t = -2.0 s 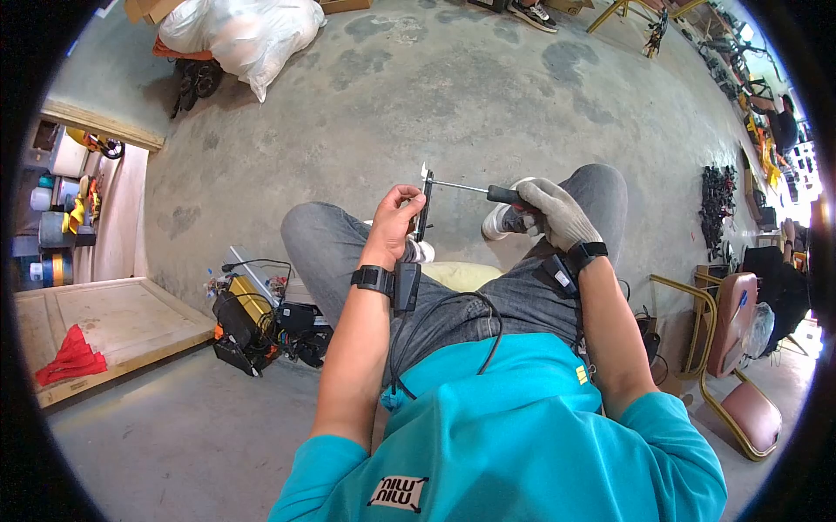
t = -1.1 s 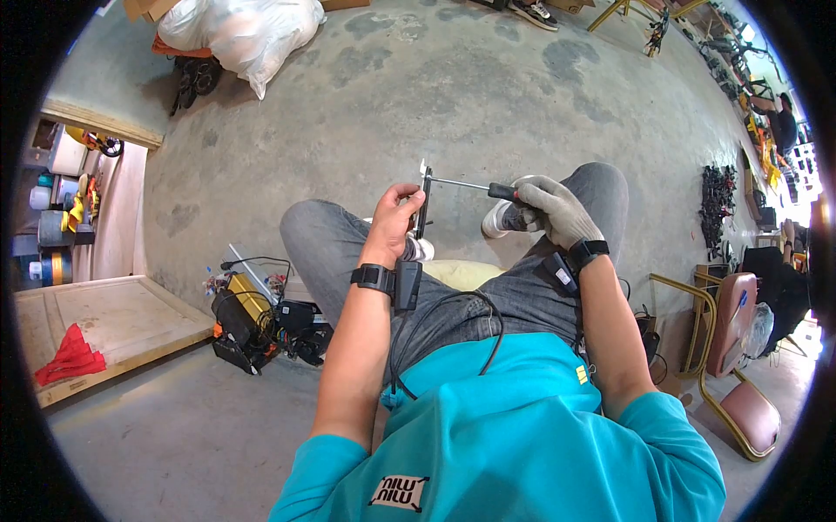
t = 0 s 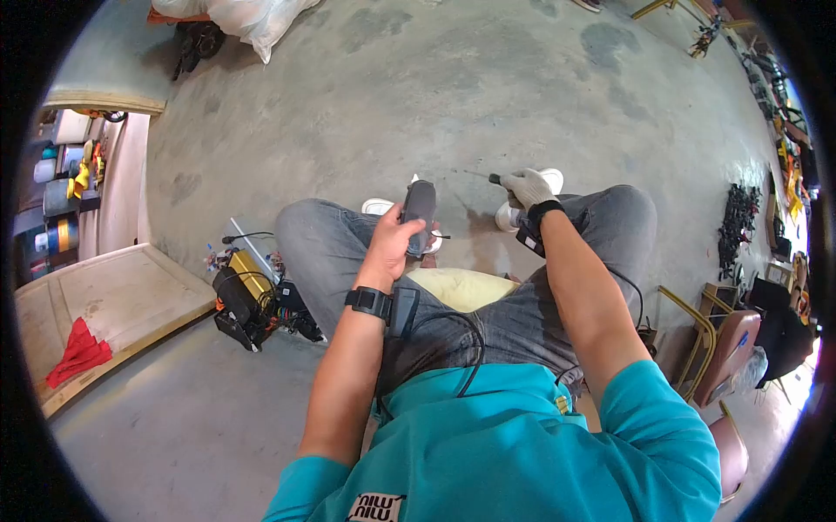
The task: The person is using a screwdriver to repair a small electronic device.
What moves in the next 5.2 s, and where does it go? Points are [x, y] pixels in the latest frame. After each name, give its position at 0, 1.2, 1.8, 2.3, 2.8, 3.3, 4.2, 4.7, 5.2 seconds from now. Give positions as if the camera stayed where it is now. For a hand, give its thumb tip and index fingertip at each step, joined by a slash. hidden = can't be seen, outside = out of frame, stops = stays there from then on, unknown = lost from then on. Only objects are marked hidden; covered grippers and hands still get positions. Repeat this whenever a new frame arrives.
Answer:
screwdriver with black and red handle: [494, 179] [480, 177] [472, 152] [494, 204] [496, 222] [493, 221] [494, 219] [500, 218] [501, 214]
left hand: [421, 222]/[421, 206] [428, 226]/[429, 196] [417, 203]/[429, 197] [404, 190]/[422, 184] [411, 194]/[428, 191] [410, 194]/[422, 193] [413, 195]/[417, 194] [423, 200]/[425, 204] [422, 200]/[425, 189]
right hand: [497, 176]/[501, 187] [484, 178]/[485, 184] [495, 157]/[490, 155] [528, 221]/[518, 208] [529, 241]/[516, 219] [526, 240]/[515, 221] [528, 237]/[517, 220] [536, 222]/[528, 213] [534, 224]/[529, 212]

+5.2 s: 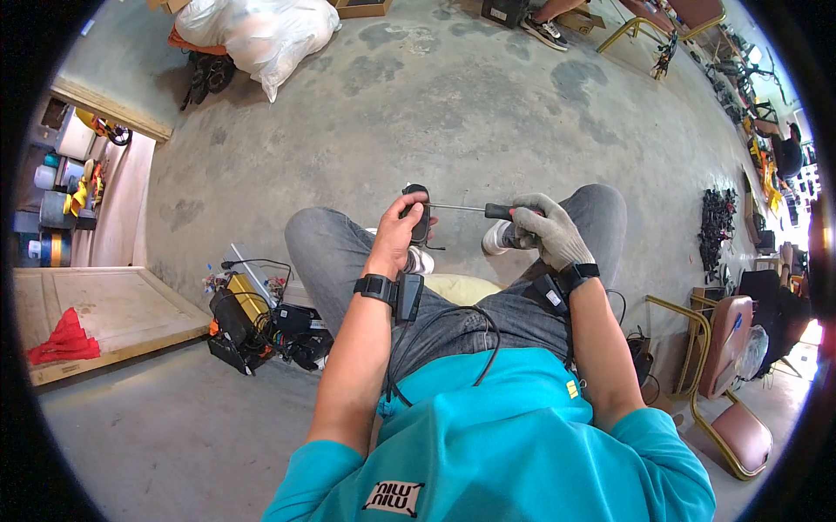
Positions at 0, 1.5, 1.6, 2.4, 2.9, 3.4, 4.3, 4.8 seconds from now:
left hand: [420, 205]/[422, 198] [403, 207]/[405, 185] [403, 206]/[407, 185] [405, 206]/[412, 185] stops

